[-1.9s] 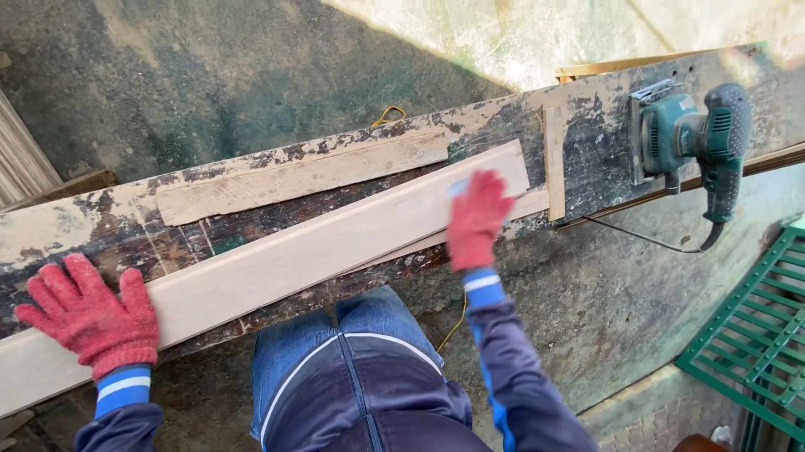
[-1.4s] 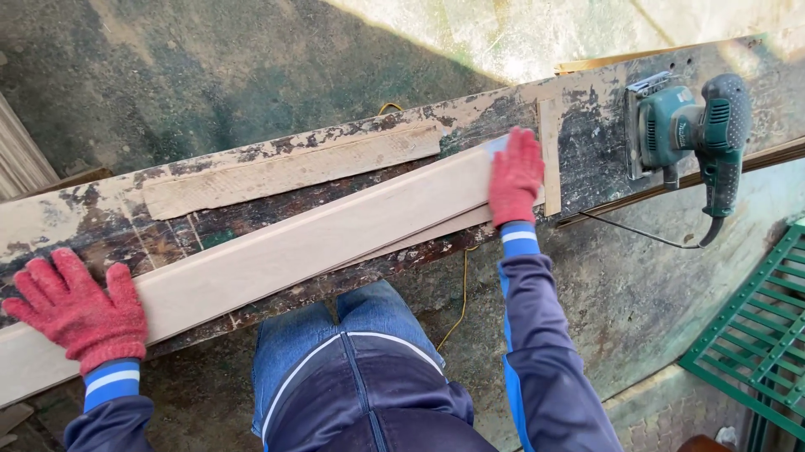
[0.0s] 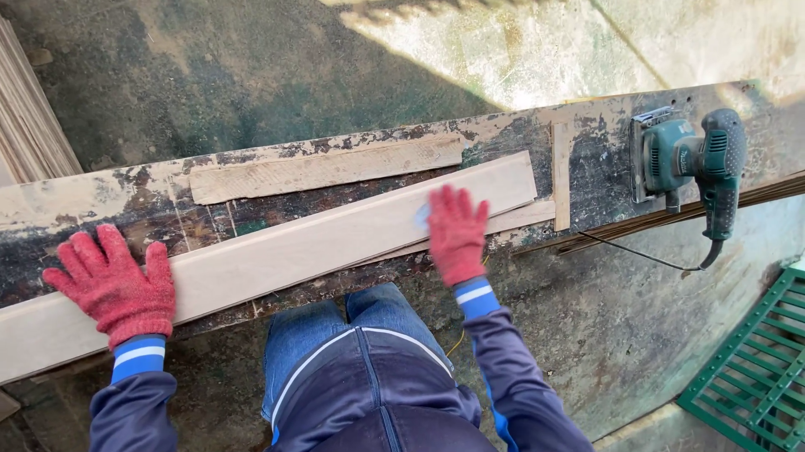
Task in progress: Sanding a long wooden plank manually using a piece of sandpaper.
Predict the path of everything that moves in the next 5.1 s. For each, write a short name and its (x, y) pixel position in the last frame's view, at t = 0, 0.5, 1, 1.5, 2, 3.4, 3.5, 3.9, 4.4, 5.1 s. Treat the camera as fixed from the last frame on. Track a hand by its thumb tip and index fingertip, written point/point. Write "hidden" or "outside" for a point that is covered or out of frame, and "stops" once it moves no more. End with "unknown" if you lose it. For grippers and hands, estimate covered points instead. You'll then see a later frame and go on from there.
light blue sandpaper piece: (429, 216) (457, 186) (453, 181) (471, 176) (482, 196) (503, 238) (525, 220) (531, 213) (504, 238) (511, 195)
left hand: (158, 246)/(102, 228) (156, 249)/(102, 231) (157, 247)/(102, 229) (156, 243)/(99, 226) (152, 240)/(100, 222) (426, 205)/(405, 169) stops
right hand: (432, 216)/(435, 186) (451, 194)/(461, 168) (451, 186)/(473, 159) (471, 182)/(494, 158) (489, 196)/(506, 171) (499, 239)/(509, 206) (522, 223)/(533, 196) (530, 221)/(540, 194) (497, 252)/(501, 213) (507, 203)/(520, 173)

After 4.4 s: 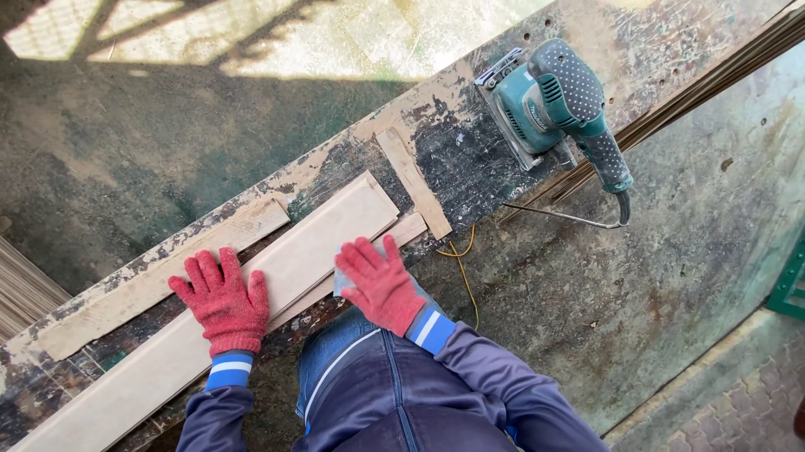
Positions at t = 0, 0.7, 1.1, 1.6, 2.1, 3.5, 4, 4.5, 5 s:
light blue sandpaper piece: (345, 277) (352, 223) (357, 202) (346, 231) (345, 198) (215, 315) (262, 287) (286, 264) (273, 273)
left hand: (260, 273)/(228, 250) (261, 274)/(227, 250) (261, 272)/(227, 248) (259, 271)/(227, 247) (257, 271)/(224, 248) (156, 337)/(112, 316) stops
right hand: (342, 295)/(332, 254) (348, 234)/(357, 195) (355, 213)/(361, 176) (342, 245)/(348, 206) (341, 206)/(347, 173) (222, 319)/(228, 303) (263, 291)/(269, 256) (288, 268)/(290, 238) (271, 269)/(281, 254)

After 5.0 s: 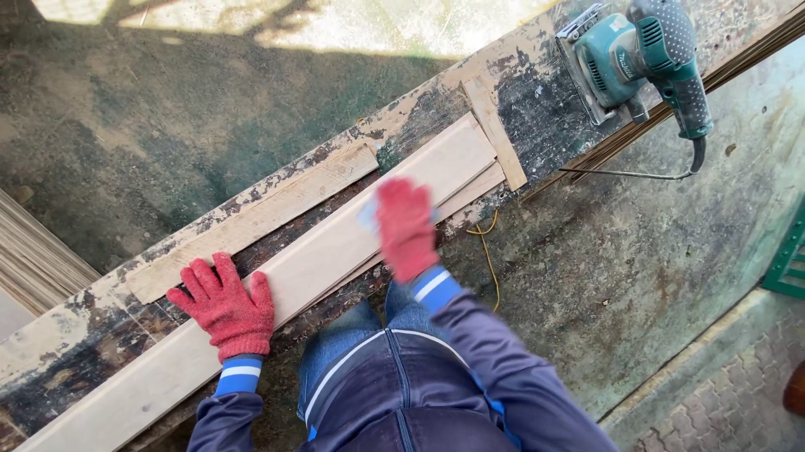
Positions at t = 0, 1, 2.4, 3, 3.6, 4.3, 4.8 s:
light blue sandpaper piece: (374, 213) (357, 252) (367, 214) (371, 199) (398, 184) (426, 164) (430, 182)
right hand: (375, 208)/(380, 196) (359, 250)/(343, 222) (364, 216)/(372, 217) (370, 203)/(376, 214) (392, 185)/(408, 196) (454, 197)/(421, 168) (427, 207)/(418, 184)

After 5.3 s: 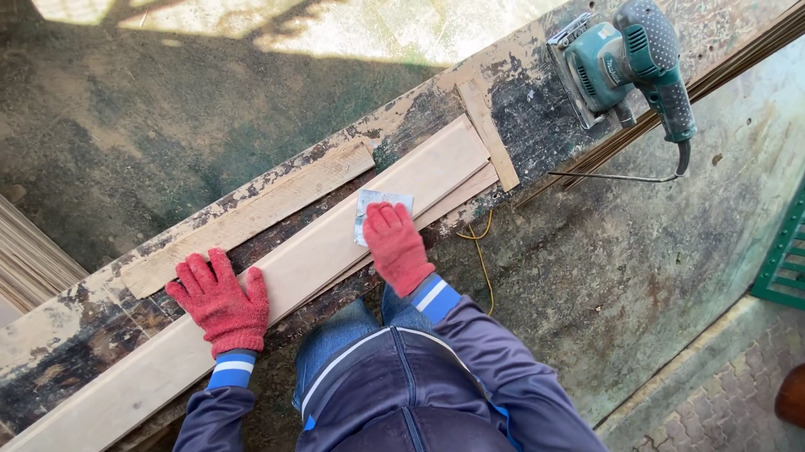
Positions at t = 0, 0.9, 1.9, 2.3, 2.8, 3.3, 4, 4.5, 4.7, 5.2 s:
light blue sandpaper piece: (380, 212) (378, 208) (434, 150) (391, 216) (424, 177) (458, 144) (466, 138) (441, 177) (474, 137) (456, 158)
right hand: (379, 237)/(370, 223) (388, 226)/(376, 213) (429, 176)/(430, 150) (404, 238)/(391, 216) (428, 212)/(429, 182) (456, 163)/(452, 155) (454, 156)/(461, 156) (435, 196)/(433, 188) (469, 155)/(470, 147) (451, 169)/(453, 164)

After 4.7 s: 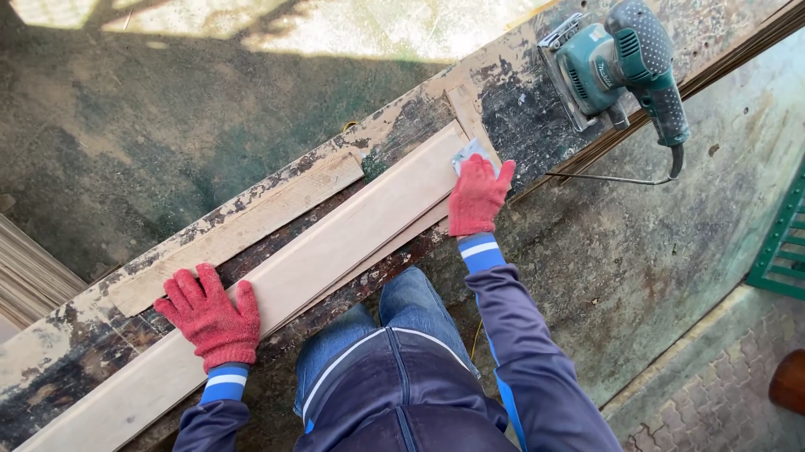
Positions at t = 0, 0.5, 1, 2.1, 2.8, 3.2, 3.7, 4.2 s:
light blue sandpaper piece: (472, 158) (453, 180) (437, 202) (400, 227) (461, 160) (385, 236) (412, 222) (358, 250)
right hand: (466, 176)/(468, 168) (449, 190)/(450, 186) (431, 210)/(433, 208) (401, 245)/(396, 238) (460, 180)/(460, 176) (396, 262)/(385, 243) (419, 247)/(412, 233) (372, 277)/(358, 261)

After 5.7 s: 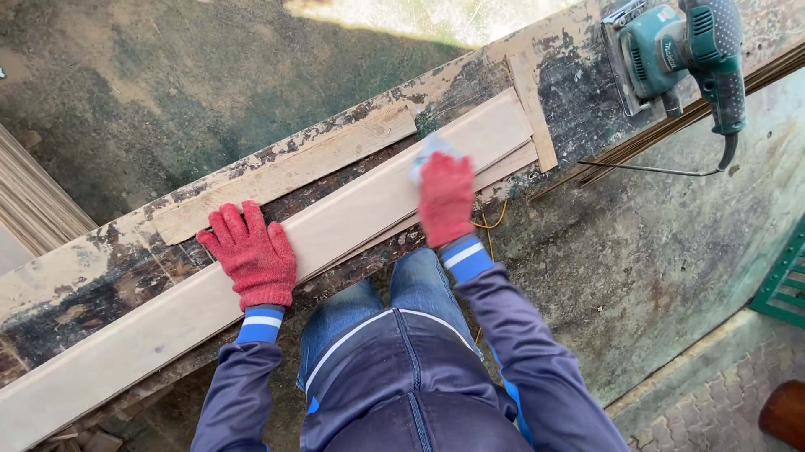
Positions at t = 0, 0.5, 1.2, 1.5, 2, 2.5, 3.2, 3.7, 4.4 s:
light blue sandpaper piece: (433, 156) (459, 167) (406, 198) (463, 172) (468, 165) (492, 150) (502, 107) (473, 134) (476, 151)
left hand: (276, 224)/(249, 202) (273, 223)/(248, 200) (273, 221)/(245, 197) (275, 220)/(247, 196) (275, 223)/(248, 199) (276, 222)/(250, 198) (278, 224)/(251, 202) (276, 227)/(249, 203) (230, 263)/(178, 244)
right hand: (432, 181)/(428, 167) (447, 190)/(450, 178) (408, 217)/(406, 200) (446, 181)/(450, 174) (464, 185)/(467, 165) (485, 171)/(487, 161) (486, 127)/(491, 127) (465, 159)/(459, 146) (475, 174)/(473, 163)

